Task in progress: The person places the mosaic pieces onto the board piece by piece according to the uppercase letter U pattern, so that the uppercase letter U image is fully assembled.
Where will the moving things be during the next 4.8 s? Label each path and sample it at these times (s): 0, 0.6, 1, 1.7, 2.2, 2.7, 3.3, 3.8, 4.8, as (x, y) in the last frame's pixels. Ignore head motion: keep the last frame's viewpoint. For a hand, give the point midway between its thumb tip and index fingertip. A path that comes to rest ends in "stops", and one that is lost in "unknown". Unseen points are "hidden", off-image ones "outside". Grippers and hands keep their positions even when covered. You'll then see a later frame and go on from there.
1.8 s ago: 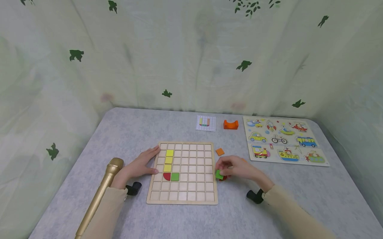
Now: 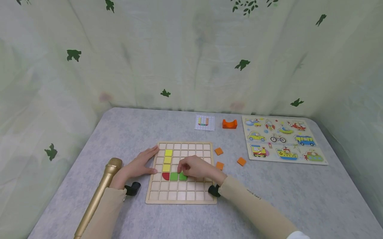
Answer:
red quarter-circle tile: (222, 177) (222, 177) (222, 177) (222, 177) (222, 177) (221, 177) (221, 177) (221, 174) (198, 173)
right hand: (176, 173) (178, 172) (194, 168) (217, 165) (218, 170) (216, 174) (215, 177) (215, 174) (192, 170)

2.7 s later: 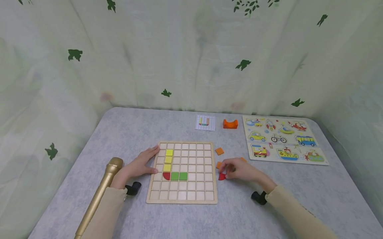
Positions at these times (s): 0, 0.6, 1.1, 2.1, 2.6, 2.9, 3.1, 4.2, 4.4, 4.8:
red quarter-circle tile: (222, 177) (222, 177) (222, 174) (198, 173) (192, 176) stops
right hand: (217, 174) (215, 177) (216, 174) (193, 170) (186, 173) (184, 174) (184, 174) (193, 168) (201, 164) (213, 159)

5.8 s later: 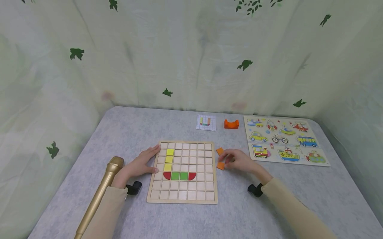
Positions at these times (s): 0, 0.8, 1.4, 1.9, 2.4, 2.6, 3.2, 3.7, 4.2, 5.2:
orange square tile: (221, 166) (221, 166) (223, 166) (220, 164) (205, 162) (200, 164) (193, 166) stops
right hand: (216, 163) (215, 165) (216, 166) (214, 161) (199, 160) (195, 161) (187, 163) (189, 165) (190, 163) (215, 148)

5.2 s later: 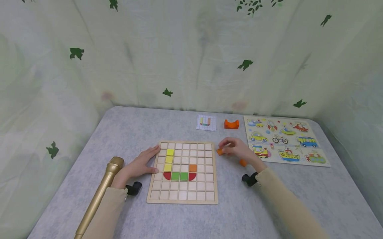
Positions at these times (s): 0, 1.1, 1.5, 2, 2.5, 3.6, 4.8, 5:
orange square tile: (220, 151) (221, 151) (222, 152) (218, 152) (205, 155) (193, 161) stops
right hand: (215, 148) (215, 151) (216, 151) (212, 150) (199, 152) (188, 157) (221, 150) (229, 150)

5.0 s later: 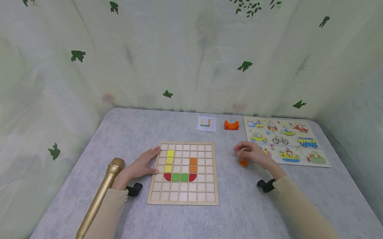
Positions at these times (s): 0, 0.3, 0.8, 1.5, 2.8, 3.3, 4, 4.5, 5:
orange square tile: (244, 163) (244, 163) (244, 163) (243, 163) (236, 161) (228, 158) (204, 154) (195, 153) (194, 154)
right hand: (229, 151) (239, 153) (239, 157) (237, 161) (230, 158) (221, 156) (198, 152) (190, 151) (189, 151)

